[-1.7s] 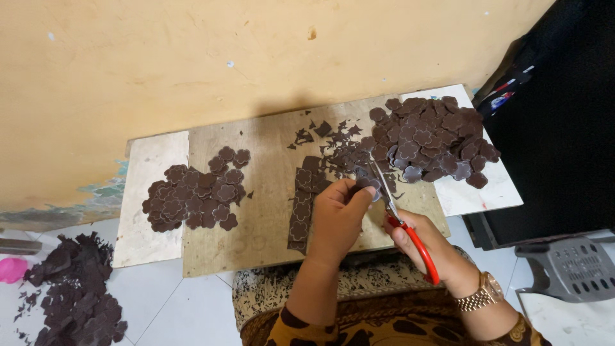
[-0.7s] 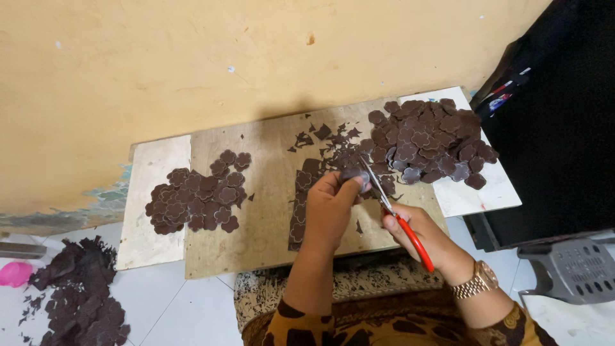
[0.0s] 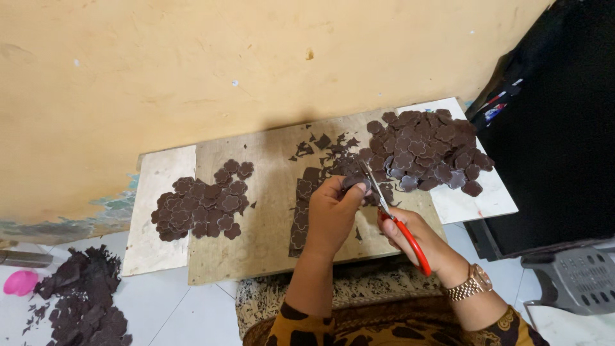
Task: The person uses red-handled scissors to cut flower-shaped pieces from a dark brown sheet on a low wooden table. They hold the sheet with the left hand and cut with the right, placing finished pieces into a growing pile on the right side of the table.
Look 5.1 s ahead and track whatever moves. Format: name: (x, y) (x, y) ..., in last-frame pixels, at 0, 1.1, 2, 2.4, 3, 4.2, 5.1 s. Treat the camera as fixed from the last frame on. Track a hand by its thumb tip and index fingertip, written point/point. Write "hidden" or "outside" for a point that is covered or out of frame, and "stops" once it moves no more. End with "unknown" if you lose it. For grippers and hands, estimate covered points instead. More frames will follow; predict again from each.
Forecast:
red-handled scissors: (390, 215) (385, 216) (385, 213) (382, 215) (377, 203) (380, 213) (381, 214)
small brown flower-shaped piece: (357, 184) (356, 184) (352, 177) (353, 176) (352, 163) (352, 176) (352, 175)
left hand: (361, 186)/(364, 189) (360, 187)/(363, 187) (357, 180)/(359, 179) (358, 179)/(360, 178) (359, 169)/(358, 165) (357, 184)/(360, 184) (356, 184)/(358, 187)
right hand: (384, 219)/(390, 235) (379, 223)/(382, 234) (379, 219)/(376, 230) (377, 218)/(375, 231) (370, 207)/(368, 219) (373, 221)/(373, 228) (370, 222)/(374, 225)

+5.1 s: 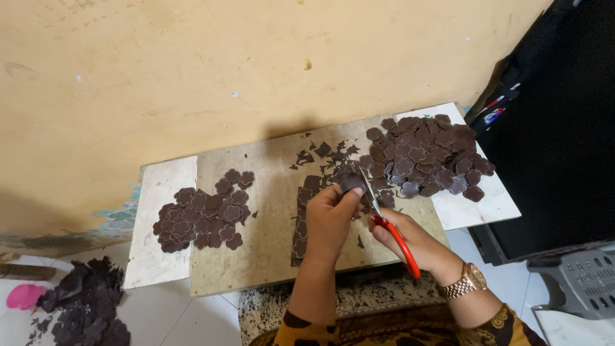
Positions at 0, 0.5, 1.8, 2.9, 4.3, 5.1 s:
red-handled scissors: (382, 221) (383, 221) (383, 222) (392, 220) (431, 163) (386, 225)
brown strip with flower outlines: (302, 225) (302, 225) (302, 225) (309, 204) (340, 176) (313, 186)
left hand: (357, 191)/(360, 194) (359, 189)/(359, 191) (356, 188)/(359, 188) (315, 206)/(290, 190) (359, 187)/(370, 196) (352, 187)/(350, 183)
right hand: (372, 229)/(376, 232) (372, 227)/(378, 233) (374, 232)/(373, 235) (383, 223)/(383, 238) (381, 171)/(401, 179) (361, 241)/(365, 237)

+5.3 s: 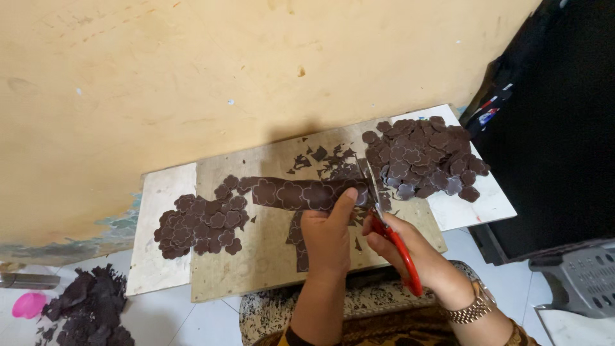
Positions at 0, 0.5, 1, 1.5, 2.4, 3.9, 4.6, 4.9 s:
brown strip with flower outlines: (309, 194) (308, 201) (309, 201) (309, 203) (309, 197) (308, 180) stops
left hand: (350, 192)/(351, 189) (352, 195)/(350, 195) (352, 196)/(354, 201) (351, 196)/(354, 202) (349, 195)/(351, 196) (347, 195)/(346, 190) (353, 198)/(351, 189) (353, 196)/(352, 190)
right hand: (365, 236)/(365, 237) (369, 236)/(367, 238) (370, 234)/(369, 241) (375, 230)/(375, 241) (377, 228)/(382, 243) (376, 236)/(384, 248) stops

